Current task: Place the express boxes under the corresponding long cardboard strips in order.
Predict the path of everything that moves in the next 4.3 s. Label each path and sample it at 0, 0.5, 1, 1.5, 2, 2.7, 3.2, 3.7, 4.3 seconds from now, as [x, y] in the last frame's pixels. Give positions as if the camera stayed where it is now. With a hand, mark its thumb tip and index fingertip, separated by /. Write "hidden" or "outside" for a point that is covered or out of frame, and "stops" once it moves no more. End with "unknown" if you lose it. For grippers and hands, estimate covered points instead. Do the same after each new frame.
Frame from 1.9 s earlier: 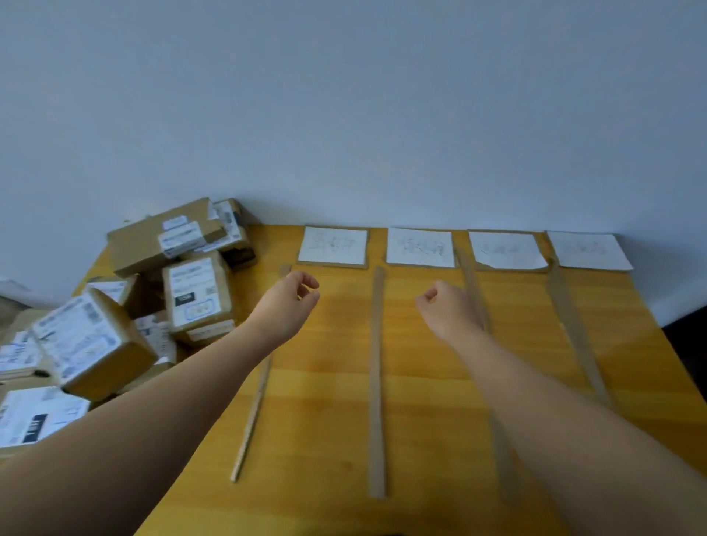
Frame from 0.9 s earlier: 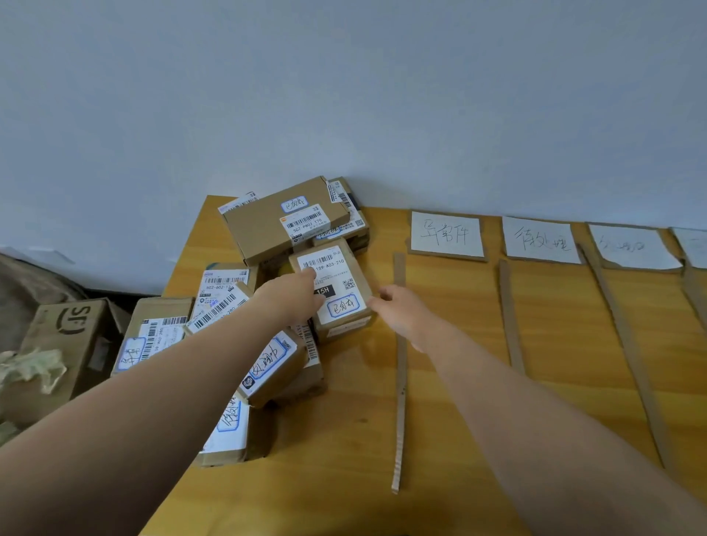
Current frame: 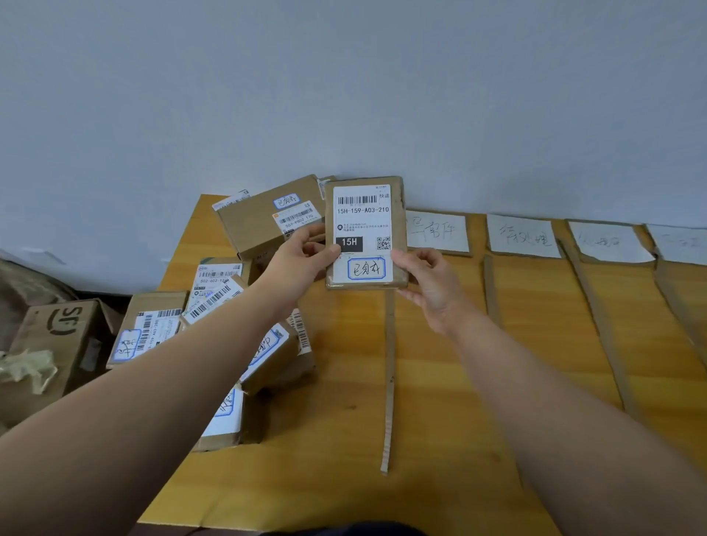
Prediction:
cardboard box with 15H label: [366, 233] [494, 236] [694, 295] [688, 291] outside outside [704, 296] outside outside
left hand: [339, 247]/[333, 227] [474, 251]/[450, 241] outside/[680, 318] outside/[666, 294] outside/[705, 298] outside/[695, 284] outside/[698, 276] outside/[692, 282] [506, 319]/[487, 304]
right hand: [389, 256]/[407, 261] [535, 273]/[547, 278] outside outside outside outside outside outside [606, 344]/[606, 333]

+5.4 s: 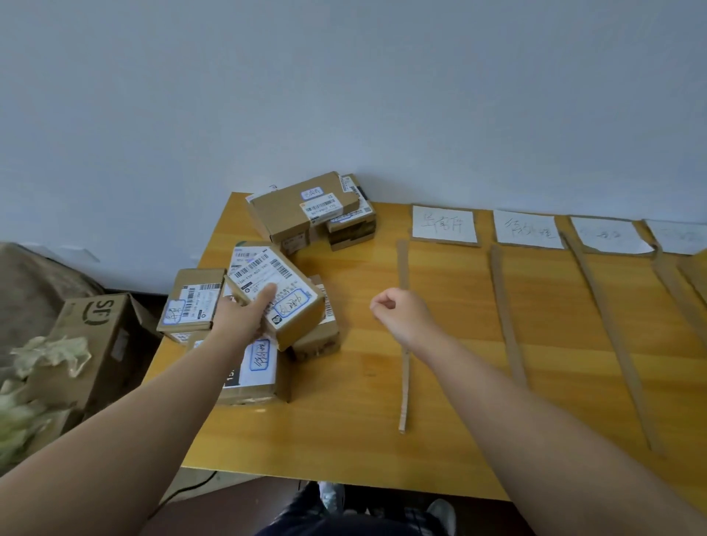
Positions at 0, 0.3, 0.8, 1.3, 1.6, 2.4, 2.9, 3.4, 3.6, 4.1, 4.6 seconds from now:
yellow-taped box with large label: [275, 294] [302, 297] [353, 260] [367, 245] [394, 256] [606, 255] [680, 271] [676, 292] [669, 285] [657, 275] [656, 272]
left hand: [273, 285]/[246, 299] [295, 290]/[261, 284] [338, 253]/[317, 247] [348, 239]/[329, 237] [372, 242]/[354, 245] [550, 247]/[542, 252] [638, 272]/[637, 270] [619, 270]/[612, 272] [591, 262]/[586, 263] [595, 262]/[591, 262] [608, 263]/[605, 263]
right hand: [373, 301]/[368, 307] [341, 294]/[338, 300] [379, 259]/[379, 269] [420, 260]/[417, 268] [440, 271]/[436, 278] [629, 258]/[611, 266] [706, 282]/[689, 272] [698, 294]/[694, 298] [691, 289]/[690, 289] [686, 278]/[682, 274] [694, 267]/[694, 265]

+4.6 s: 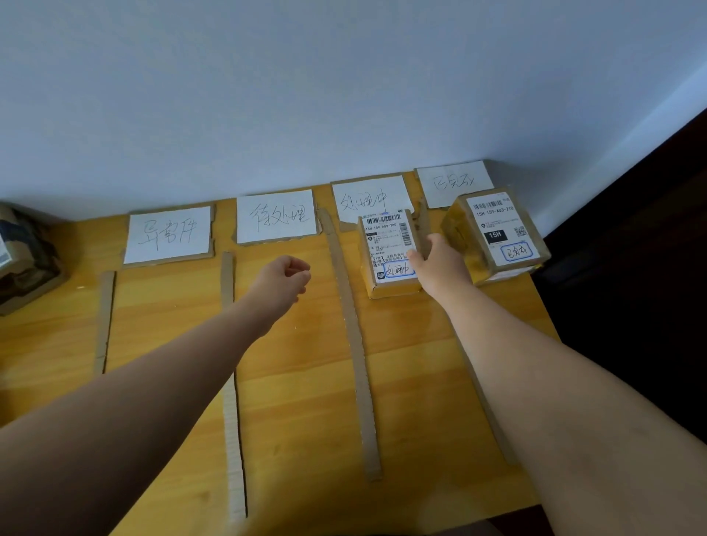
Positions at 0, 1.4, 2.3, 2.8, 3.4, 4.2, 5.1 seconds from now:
flat brown mailer box: outside outside outside outside outside [254, 334] [474, 331]
left hand: [305, 270]/[309, 266] outside outside outside outside [95, 405]/[132, 400] [367, 356]/[369, 356]
right hand: [413, 245]/[426, 236] outside outside/[4, 282] outside outside [310, 372]/[328, 362] [519, 351]/[511, 363]

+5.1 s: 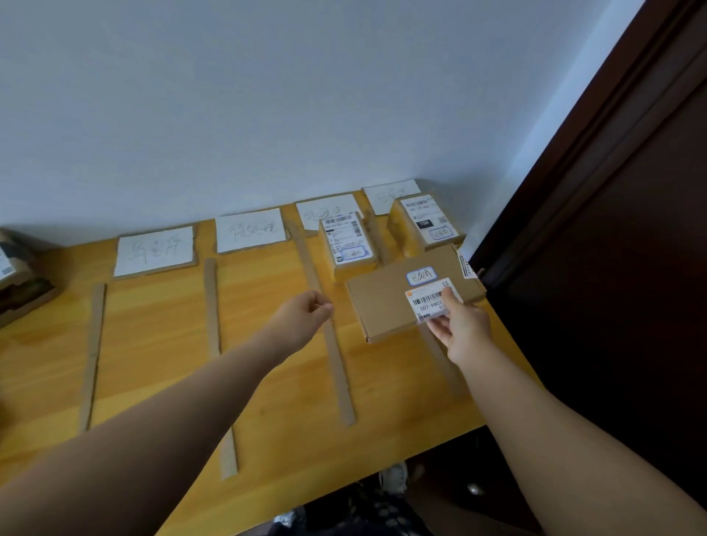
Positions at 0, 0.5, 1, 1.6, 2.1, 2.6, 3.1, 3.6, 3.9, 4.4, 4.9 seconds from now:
flat brown mailer box: [414, 292] [466, 296] [454, 296] [446, 288] [448, 282] stops
left hand: [329, 302]/[331, 306] [407, 316]/[411, 300] [399, 322]/[410, 301] [400, 304]/[403, 296] [369, 299]/[370, 289] [206, 329]/[210, 311] [36, 359]/[44, 333] outside outside outside outside
right hand: [442, 289]/[439, 301] [493, 290]/[487, 300] [474, 300]/[484, 299] [468, 295]/[494, 293] [456, 285]/[460, 283] [310, 307]/[314, 306] [167, 310]/[174, 305] [60, 324]/[47, 333] outside outside outside

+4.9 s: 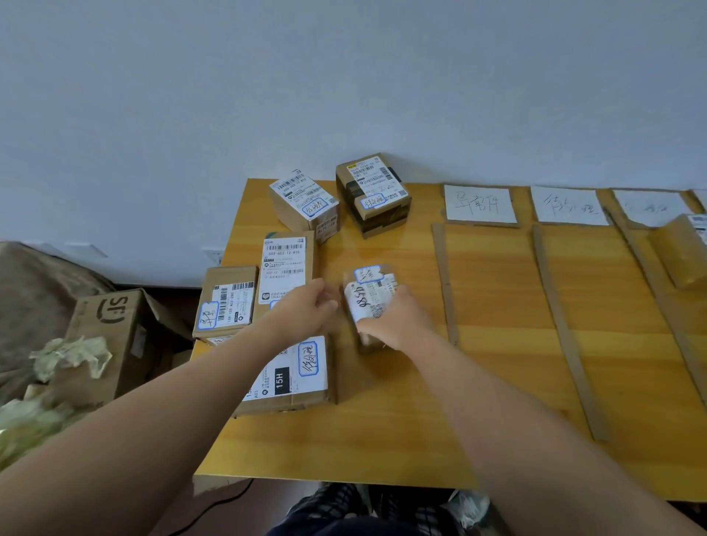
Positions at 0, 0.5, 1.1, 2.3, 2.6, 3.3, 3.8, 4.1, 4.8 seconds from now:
small box with handwritten digits: [372, 305] [416, 224] [434, 221] [514, 254] [507, 247] [503, 231] stops
left hand: [333, 299]/[334, 293] [409, 227]/[377, 206] [414, 231]/[407, 204] [456, 235]/[440, 232] [457, 232]/[441, 229] [424, 226]/[419, 225] [368, 222]/[364, 219] [329, 215]/[328, 210] [326, 197]/[325, 194]
right hand: [360, 327]/[387, 300] [388, 255]/[455, 200] [400, 259]/[480, 191] [496, 261]/[528, 248] [489, 251]/[528, 233] [485, 237]/[529, 208] [443, 230]/[462, 201] [379, 236]/[408, 206] [353, 212]/[409, 179]

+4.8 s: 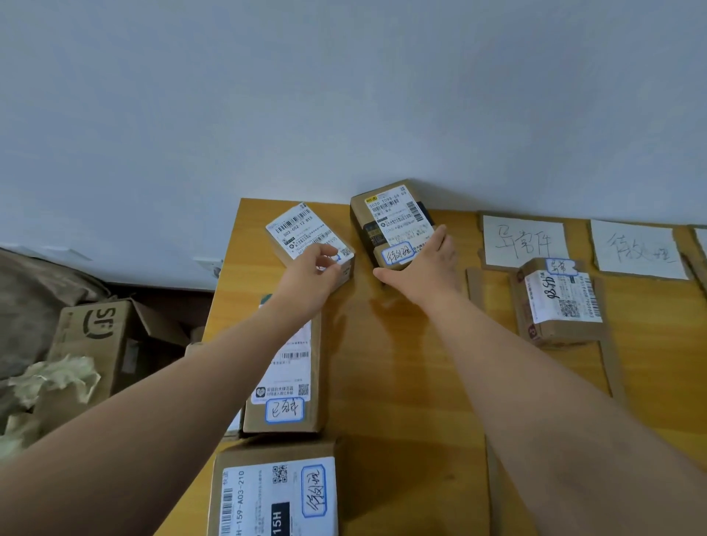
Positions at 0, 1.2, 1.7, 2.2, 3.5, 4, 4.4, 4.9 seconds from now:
box with black tape: [395, 229] [418, 243] [447, 286] [556, 339] outside [699, 342] [689, 326] outside
left hand: [340, 258]/[337, 249] [371, 271]/[360, 225] [414, 317]/[379, 250] [520, 359]/[502, 310] [662, 405]/[632, 357] [623, 404]/[607, 352] [630, 395]/[604, 348] [667, 383]/[643, 337]
right hand: [373, 268]/[445, 222] [402, 359]/[498, 281] [473, 382]/[525, 327] [648, 399]/[634, 392] outside outside outside outside

